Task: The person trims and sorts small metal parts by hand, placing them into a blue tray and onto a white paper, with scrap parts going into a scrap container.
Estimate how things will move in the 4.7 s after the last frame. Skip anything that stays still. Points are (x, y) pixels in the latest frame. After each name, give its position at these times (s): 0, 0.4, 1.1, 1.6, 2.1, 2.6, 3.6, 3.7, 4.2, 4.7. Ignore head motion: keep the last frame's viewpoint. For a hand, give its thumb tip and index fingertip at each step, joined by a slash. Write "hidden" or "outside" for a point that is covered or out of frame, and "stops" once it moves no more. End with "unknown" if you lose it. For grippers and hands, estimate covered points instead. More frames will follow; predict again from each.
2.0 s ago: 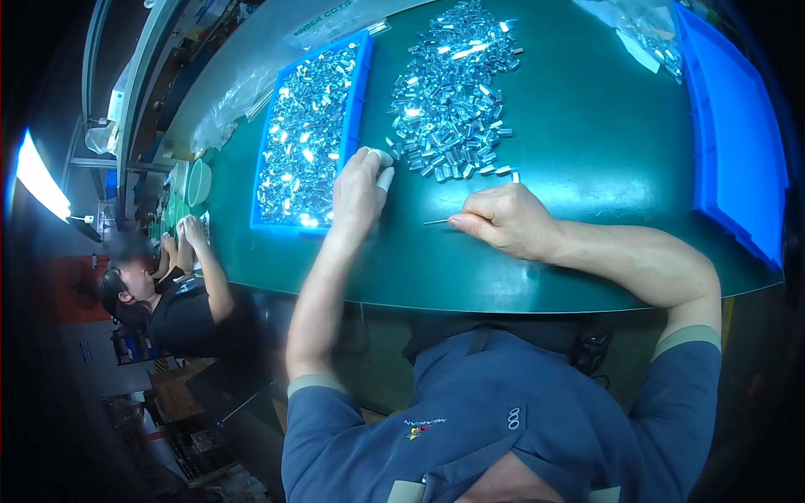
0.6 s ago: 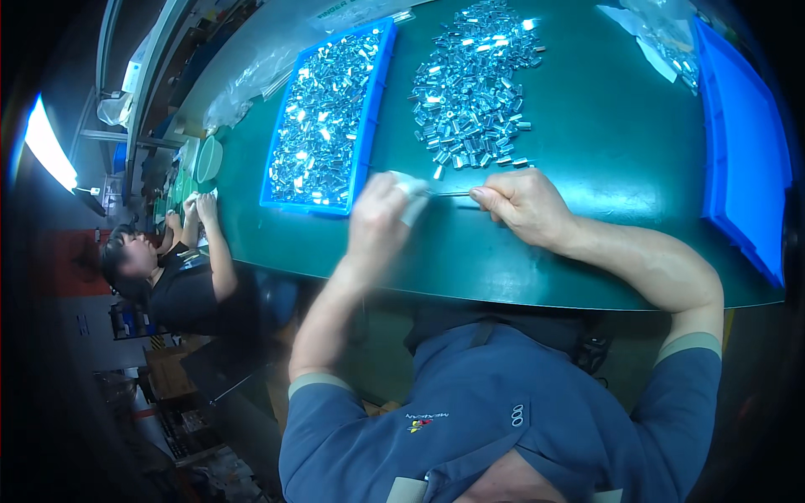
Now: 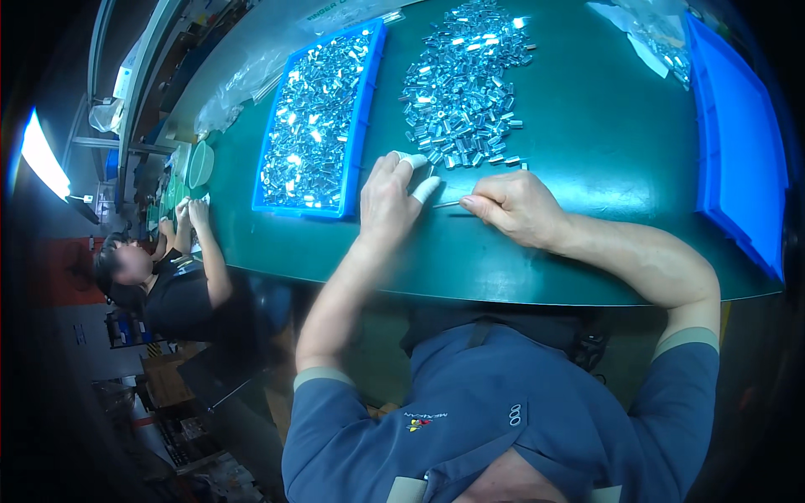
thin metal rod tool: (450, 204) (455, 193) (457, 187) (461, 193) (451, 198) (449, 204) (458, 187) (456, 188) (449, 198) (447, 235)
small shiny metal sleeve: hidden hidden hidden hidden hidden hidden (439, 186) (439, 188) (422, 201) hidden
left hand: (427, 180)/(421, 163) (432, 180)/(433, 165) (431, 189)/(425, 176) (446, 200)/(439, 188) (325, 190)/(317, 180) (419, 161)/(416, 148) (430, 197)/(428, 184) (434, 201)/(432, 186) (419, 209)/(415, 197) (360, 188)/(353, 173)
right hand: (465, 204)/(482, 209) (469, 194)/(485, 200) (469, 187)/(482, 205) (472, 194)/(475, 198) (472, 197)/(476, 199) (469, 206)/(471, 204) (470, 184)/(483, 208) (470, 187)/(479, 205) (470, 195)/(471, 202) (465, 231)/(469, 229)

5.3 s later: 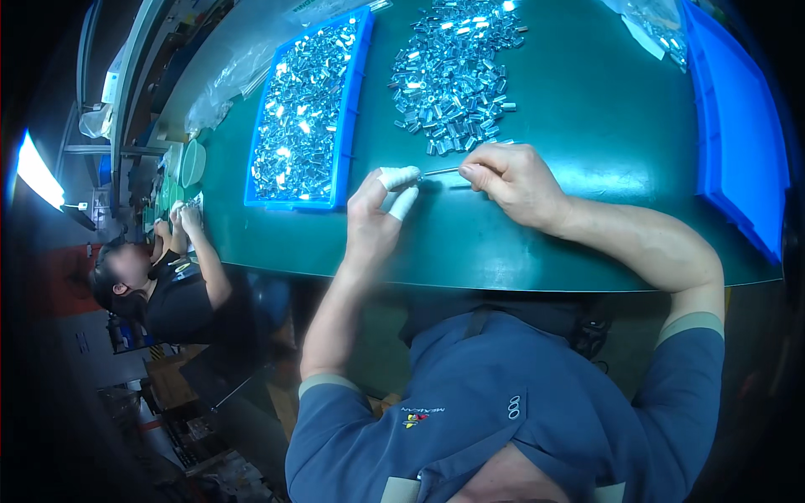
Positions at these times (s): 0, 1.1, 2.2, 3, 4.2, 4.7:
thin metal rod tool: (444, 171) (459, 189) hidden (431, 181) (428, 190) hidden
small shiny metal sleeve: (419, 176) (451, 192) hidden hidden hidden hidden
left hand: (414, 190)/(413, 170) (445, 203)/(446, 186) (497, 169)/(513, 152) (398, 184)/(396, 169) (417, 193)/(420, 183) (421, 189)/(424, 182)
right hand: (465, 171)/(467, 176) (461, 191)/(465, 192) (449, 266)/(455, 254) (443, 180)/(449, 180) (432, 189)/(445, 196) (432, 191)/(442, 185)

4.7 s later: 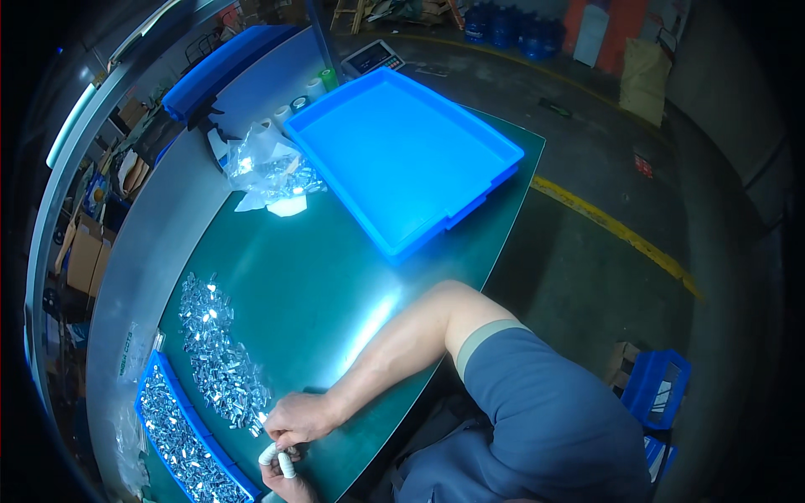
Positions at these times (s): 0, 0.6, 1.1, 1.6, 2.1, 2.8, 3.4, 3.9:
thin metal rod tool: hidden hidden (287, 434) (293, 435) (300, 428) (295, 401) (298, 398) (301, 404)
left hand: (281, 450)/(280, 444) (287, 450)/(280, 443) (261, 476)/(252, 474) (192, 468)/(181, 465) (254, 424)/(242, 422) (264, 430)/(246, 420) (282, 433)/(264, 422) (289, 433)/(271, 421)
right hand: (284, 448)/(286, 438) (286, 447)/(300, 436) (288, 424)/(303, 420) (293, 427)/(308, 423) (299, 418)/(313, 418) (296, 396)/(308, 400) (297, 388)/(310, 391) (296, 397)/(317, 401)

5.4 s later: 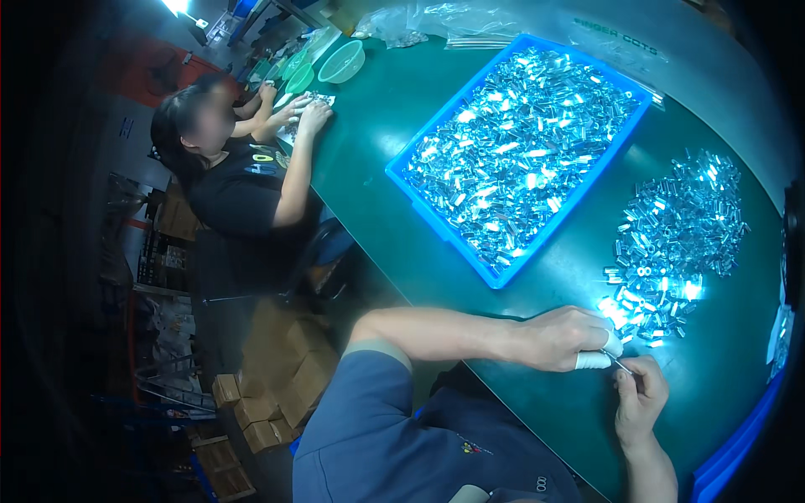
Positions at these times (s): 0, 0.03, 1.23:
left hand: (602, 366)/(614, 350) (602, 367)/(614, 351) (584, 255)/(600, 238)
right hand: (622, 368)/(623, 366) (622, 368)/(622, 369) (616, 340)/(606, 340)

